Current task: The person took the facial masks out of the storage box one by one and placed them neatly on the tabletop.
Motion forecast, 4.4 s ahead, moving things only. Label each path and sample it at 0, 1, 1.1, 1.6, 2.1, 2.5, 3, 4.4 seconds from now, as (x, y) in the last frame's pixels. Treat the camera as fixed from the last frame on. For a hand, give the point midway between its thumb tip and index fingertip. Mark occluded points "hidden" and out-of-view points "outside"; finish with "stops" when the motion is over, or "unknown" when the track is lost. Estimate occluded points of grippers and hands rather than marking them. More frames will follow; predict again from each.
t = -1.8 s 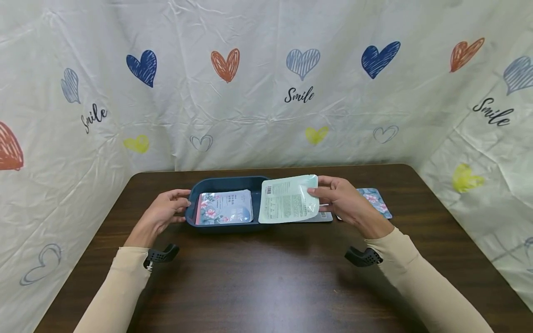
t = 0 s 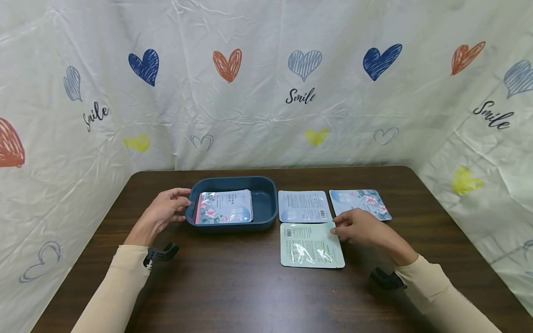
right hand: (340, 231) (303, 196) (299, 193) (278, 183) (260, 181) (251, 183) (242, 186) (243, 192)

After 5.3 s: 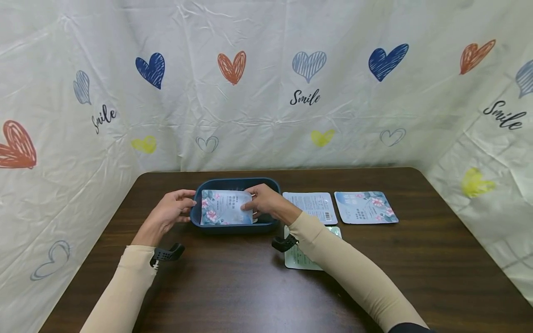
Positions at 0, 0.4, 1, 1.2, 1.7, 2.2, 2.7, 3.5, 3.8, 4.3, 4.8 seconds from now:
blue floral facial mask packet: (227, 207) (224, 204) (231, 199) (233, 199) (241, 195) (254, 197) (271, 195) (302, 198) (312, 202) (328, 209) (347, 219)
right hand: (246, 205) (246, 201) (252, 189) (254, 189) (264, 185) (276, 187) (294, 186) (323, 188) (336, 193) (353, 201) (371, 210)

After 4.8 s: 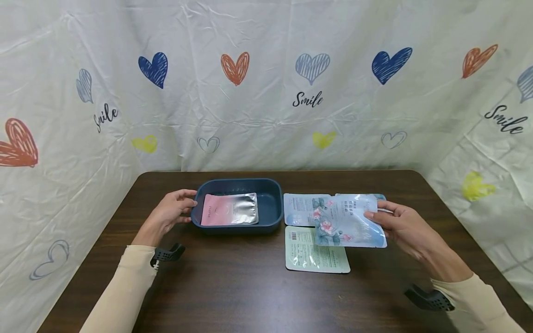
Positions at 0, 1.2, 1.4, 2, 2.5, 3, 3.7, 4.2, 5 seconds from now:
blue floral facial mask packet: (349, 221) (379, 245) (383, 248) stops

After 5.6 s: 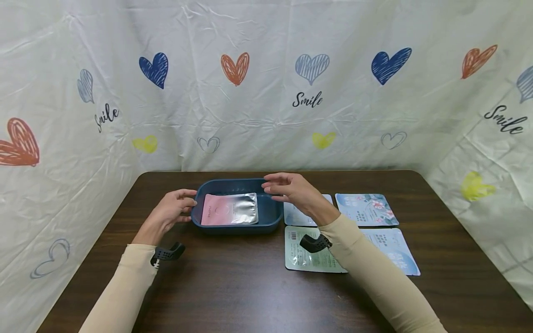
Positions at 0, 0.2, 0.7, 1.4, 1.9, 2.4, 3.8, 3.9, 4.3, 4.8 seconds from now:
pink and silver facial mask packet: (230, 209) (230, 209) (230, 209) (230, 209) (230, 209) (229, 207) (234, 198) (236, 198) (245, 195) (257, 198)
right hand: (273, 184) (270, 184) (263, 185) (255, 190) (257, 193) (256, 191) (259, 191) (261, 189) (271, 185) (285, 188)

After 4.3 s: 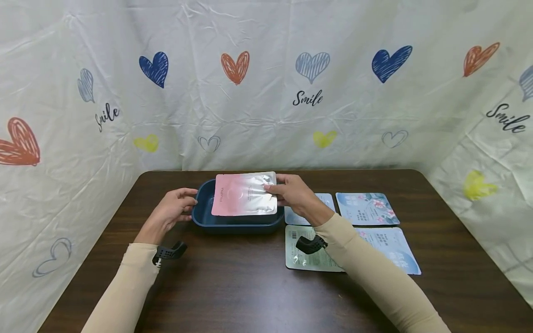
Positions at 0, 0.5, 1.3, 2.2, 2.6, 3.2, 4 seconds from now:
pink and silver facial mask packet: (245, 194) (257, 197) (285, 212) (309, 242) (316, 254) (324, 277) (328, 305)
right hand: (271, 184) (286, 188) (315, 202) (342, 226) (350, 238) (358, 260) (359, 292)

